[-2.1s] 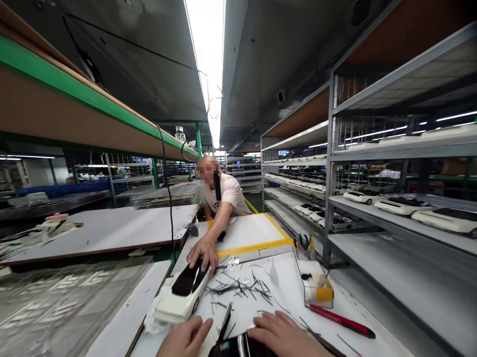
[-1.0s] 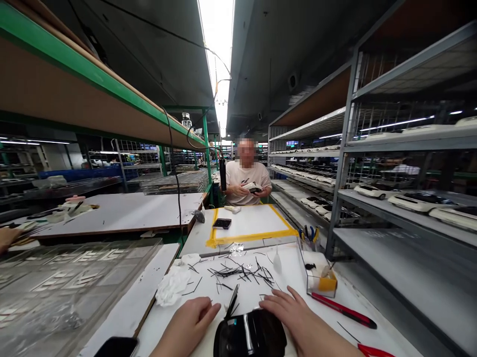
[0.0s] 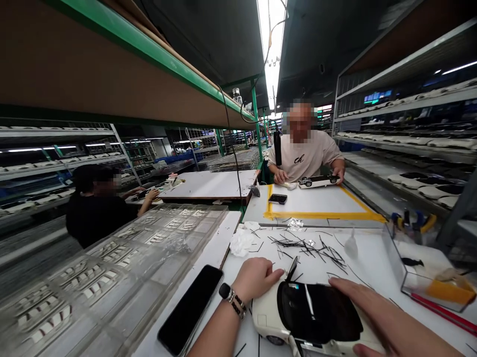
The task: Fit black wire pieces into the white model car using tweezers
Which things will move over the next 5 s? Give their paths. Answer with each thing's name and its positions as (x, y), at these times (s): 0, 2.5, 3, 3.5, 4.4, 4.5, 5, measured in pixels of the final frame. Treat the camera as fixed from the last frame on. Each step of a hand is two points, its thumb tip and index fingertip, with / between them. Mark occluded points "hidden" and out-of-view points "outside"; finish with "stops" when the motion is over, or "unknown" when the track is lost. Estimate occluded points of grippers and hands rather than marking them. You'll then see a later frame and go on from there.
white model car with black roof: (315, 317) (308, 305) (310, 307) (318, 318) (315, 316) stops
left hand: (283, 271)/(270, 282) (290, 281)/(275, 286) (290, 280)/(275, 286) (290, 299)/(281, 281) outside/(278, 276) stops

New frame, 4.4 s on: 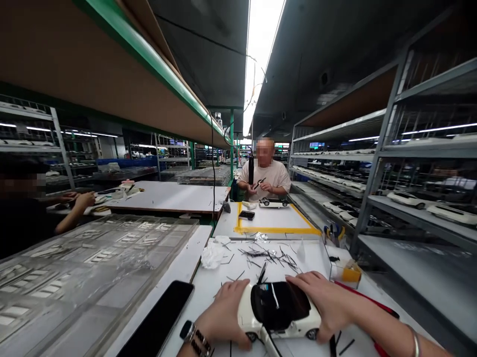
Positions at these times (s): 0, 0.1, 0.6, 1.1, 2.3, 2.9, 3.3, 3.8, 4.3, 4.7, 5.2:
left hand: (250, 353)/(249, 282) (248, 351)/(248, 280) (250, 352)/(249, 280) (249, 352)/(249, 281) (262, 349)/(258, 278) stops
right hand: (327, 343)/(288, 277) (325, 339)/(287, 277) (327, 341)/(289, 279) (325, 343)/(290, 279) (314, 341)/(282, 275) (327, 343)/(293, 276) (324, 336)/(294, 280) (324, 339)/(294, 281) (324, 336)/(295, 282) stops

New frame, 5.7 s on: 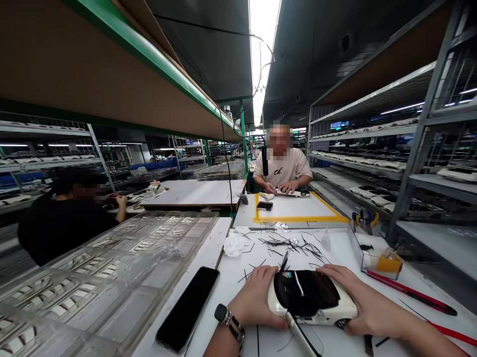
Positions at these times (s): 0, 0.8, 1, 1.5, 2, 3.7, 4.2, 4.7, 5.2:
right hand: (356, 324)/(318, 272) (355, 323)/(317, 272) (356, 325)/(318, 272) (356, 326)/(317, 270) (356, 327)/(317, 271) (324, 301)/(311, 269) stops

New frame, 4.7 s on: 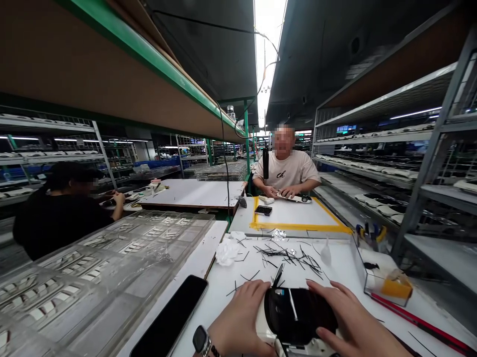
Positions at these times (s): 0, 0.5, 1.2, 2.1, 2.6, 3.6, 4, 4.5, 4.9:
white model car with black roof: (300, 317) (302, 322) (307, 315) (307, 316) (309, 318) (302, 320) (314, 324) stops
black metal tweezers: outside outside outside outside outside (321, 311) (332, 296) (352, 311) outside
thin black wire piece: hidden hidden hidden hidden hidden hidden hidden (313, 353) outside
left hand: outside/(273, 287) outside/(274, 286) (281, 345)/(276, 283) (283, 355)/(276, 284) outside/(281, 283) outside/(286, 289) outside/(286, 289) outside/(287, 288) (291, 320)/(296, 314)
right hand: (324, 328)/(308, 287) (323, 327)/(309, 288) outside/(379, 346) outside outside (323, 329)/(317, 328) (325, 318)/(328, 314) (335, 325)/(347, 320) outside

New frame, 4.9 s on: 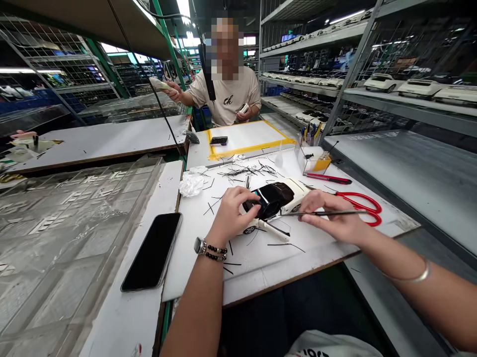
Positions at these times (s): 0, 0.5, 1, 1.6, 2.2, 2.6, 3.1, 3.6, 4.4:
black metal tweezers: (328, 213) (339, 221) (326, 216) (271, 153) (267, 156) stops
left hand: (258, 205)/(261, 201) (280, 205)/(283, 207) stops
right hand: (304, 218)/(310, 216) (307, 220)/(314, 221) (299, 218)/(307, 221) (260, 159)/(266, 157) (258, 156)/(260, 160) (258, 157)/(260, 162) (258, 156)/(260, 160) stops

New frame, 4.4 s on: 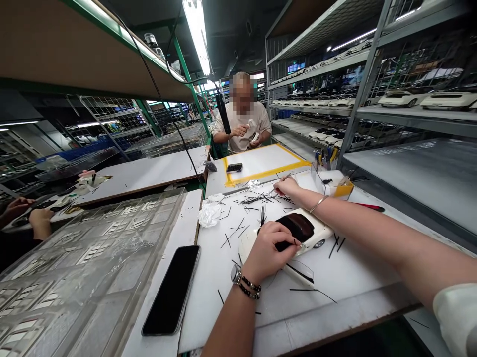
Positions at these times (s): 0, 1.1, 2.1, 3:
black metal tweezers: (282, 183) (288, 185) (371, 245) (366, 247)
thin black wire piece: (305, 248) (308, 249) (316, 247) (320, 248)
left hand: (301, 246)/(302, 248) (304, 249)/(304, 251) (309, 249)/(312, 251) (311, 250)/(315, 253)
right hand: (273, 181)/(274, 184) (279, 192)/(286, 188) (356, 244)/(371, 246) (348, 245)/(364, 248)

